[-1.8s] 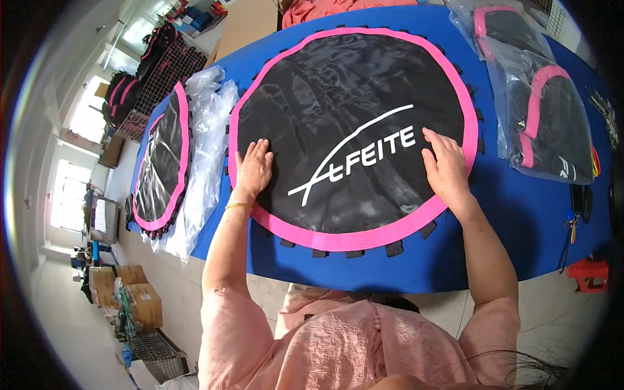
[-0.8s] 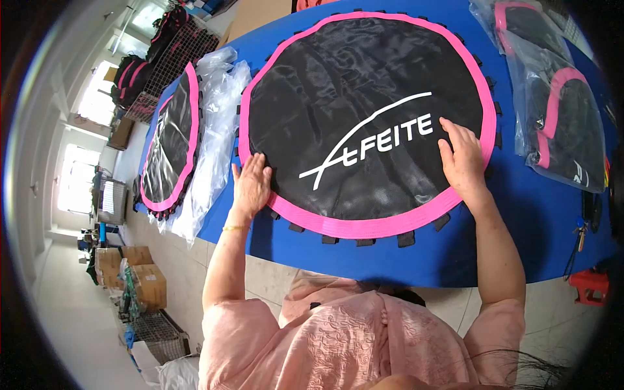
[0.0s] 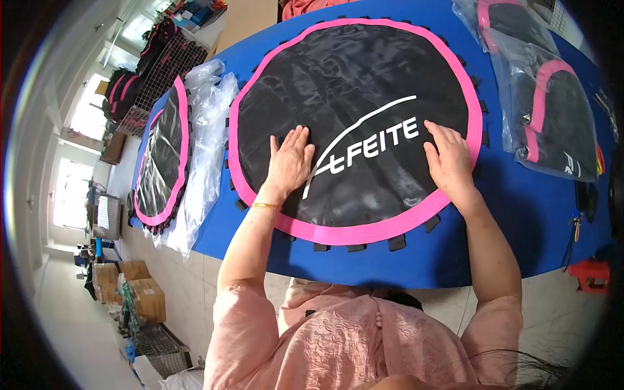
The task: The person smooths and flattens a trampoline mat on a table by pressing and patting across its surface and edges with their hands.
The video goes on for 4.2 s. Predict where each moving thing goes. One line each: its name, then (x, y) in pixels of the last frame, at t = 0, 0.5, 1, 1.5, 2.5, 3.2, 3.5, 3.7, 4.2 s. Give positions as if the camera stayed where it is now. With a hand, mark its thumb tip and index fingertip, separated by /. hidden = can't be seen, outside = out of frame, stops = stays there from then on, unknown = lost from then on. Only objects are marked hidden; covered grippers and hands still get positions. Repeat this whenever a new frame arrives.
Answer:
small black ring-shaped piece: (306, 130) (357, 155) (420, 171) (416, 177) hidden (406, 176) stops
left hand: (311, 147)/(305, 128) (356, 185)/(356, 160) (417, 204)/(418, 175) (412, 211)/(415, 182) (412, 205)/(410, 172) (355, 281)/(354, 266) (312, 389)/outside (348, 365)/(355, 385) (376, 345)/(386, 355)
right hand: (430, 144)/(428, 122) (429, 144)/(429, 122) (436, 142)/(430, 121) (435, 141)/(430, 121) (411, 162)/(423, 125) (408, 164)/(424, 126) stops

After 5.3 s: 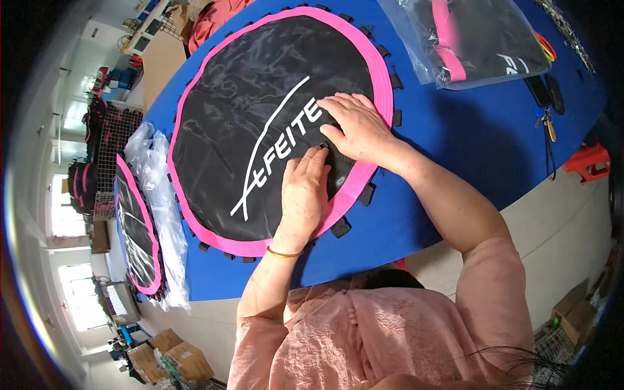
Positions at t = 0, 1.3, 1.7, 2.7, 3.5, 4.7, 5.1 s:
small black ring-shaped piece: (324, 147) (306, 142) (334, 161) (240, 212) (229, 194) (271, 124) (261, 113)
left hand: (325, 169)/(325, 149) (311, 163)/(304, 144) (341, 186)/(331, 161) (248, 231)/(239, 214) (233, 212)/(226, 196) (273, 143)/(271, 124) (261, 129)/(258, 112)
right hand: (325, 128)/(321, 101) (328, 124)/(323, 99) (329, 118)/(323, 97) (328, 120)/(321, 96) (329, 126)/(324, 103) (380, 153)/(388, 126) (381, 154)/(387, 127)

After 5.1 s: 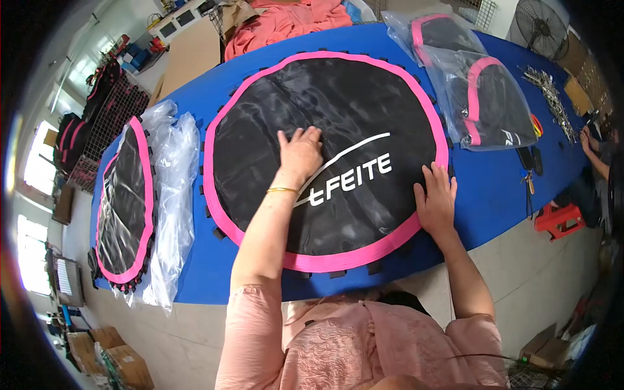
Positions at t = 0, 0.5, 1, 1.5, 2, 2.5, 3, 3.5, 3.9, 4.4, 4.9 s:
small black ring-shaped piece: (318, 132) (265, 149) (302, 201) (389, 204) (365, 178) (368, 181) (331, 158) (368, 218) (395, 212) (356, 170) (317, 144)
left hand: (317, 145)/(317, 129) (258, 169)/(265, 147) (286, 226)/(302, 200) (372, 224)/(387, 202) (354, 200)/(364, 178) (354, 200)/(367, 180) (318, 181)/(331, 158) (351, 244)/(367, 219) (376, 236)/(393, 212) (343, 191)/(356, 170) (302, 165)/(316, 141)
right hand: (418, 187)/(426, 168) (415, 179)/(423, 162) (407, 145)/(414, 128) stops

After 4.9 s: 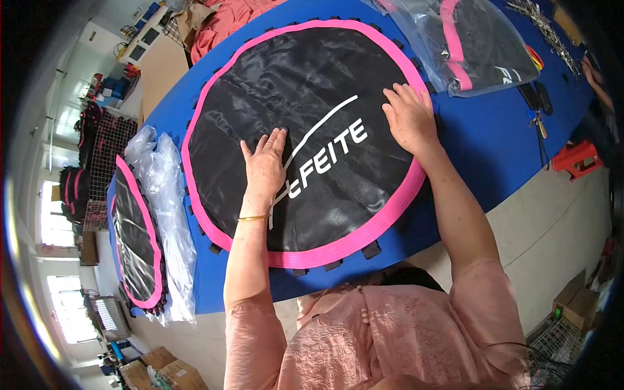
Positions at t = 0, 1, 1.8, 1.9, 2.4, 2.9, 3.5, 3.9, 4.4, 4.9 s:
small black ring-shaped piece: (284, 131) (384, 194) (306, 128) (295, 123) (293, 144) (279, 169) (244, 142) hidden hidden hidden
left hand: (274, 156)/(282, 128) (368, 225)/(381, 194) (294, 152)/(304, 125) (285, 149)/(295, 122) (284, 173)/(291, 142) (276, 195)/(278, 167) (249, 163)/(244, 141) (259, 151)/(244, 135) unknown
right hand: (387, 106)/(388, 90) (387, 108)/(388, 91) (388, 108)/(388, 92) (388, 108)/(388, 92) (388, 108)/(388, 91) (389, 108)/(389, 91) (390, 108)/(389, 92) (385, 111)/(382, 94) (186, 363)/(177, 366) unknown

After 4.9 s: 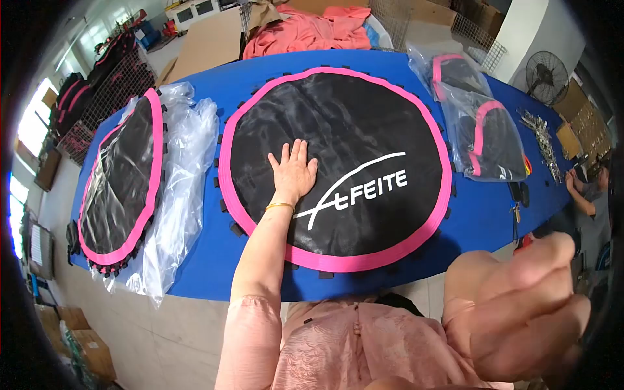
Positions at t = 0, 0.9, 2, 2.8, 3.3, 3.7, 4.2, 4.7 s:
left hand: (314, 160)/(302, 141) (314, 161)/(302, 141) (388, 162)/(383, 146) (287, 159)/(281, 145) (311, 186)/(309, 168) (330, 182)/(329, 165) (341, 143)/(342, 131) (357, 202)/(367, 183)
right hand: (512, 386)/(521, 357) (416, 157)/(416, 137) unknown

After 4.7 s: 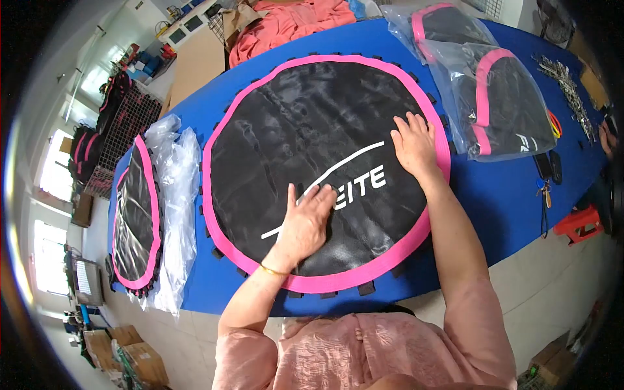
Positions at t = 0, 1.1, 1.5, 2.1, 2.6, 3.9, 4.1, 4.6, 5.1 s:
left hand: (324, 215)/(333, 192) (322, 282)/(307, 257) (309, 296)/(294, 269) (315, 295)/(299, 271) (316, 296)/(302, 271) (312, 294)/(299, 273) stops
right hand: (395, 131)/(399, 117) (332, 201)/(316, 180) (375, 187)/(352, 167) (318, 127)/(301, 111) (257, 148)/(243, 135) (397, 99)/(392, 80) (382, 108)/(377, 89) (291, 145)/(283, 129) (257, 161)/(250, 147)

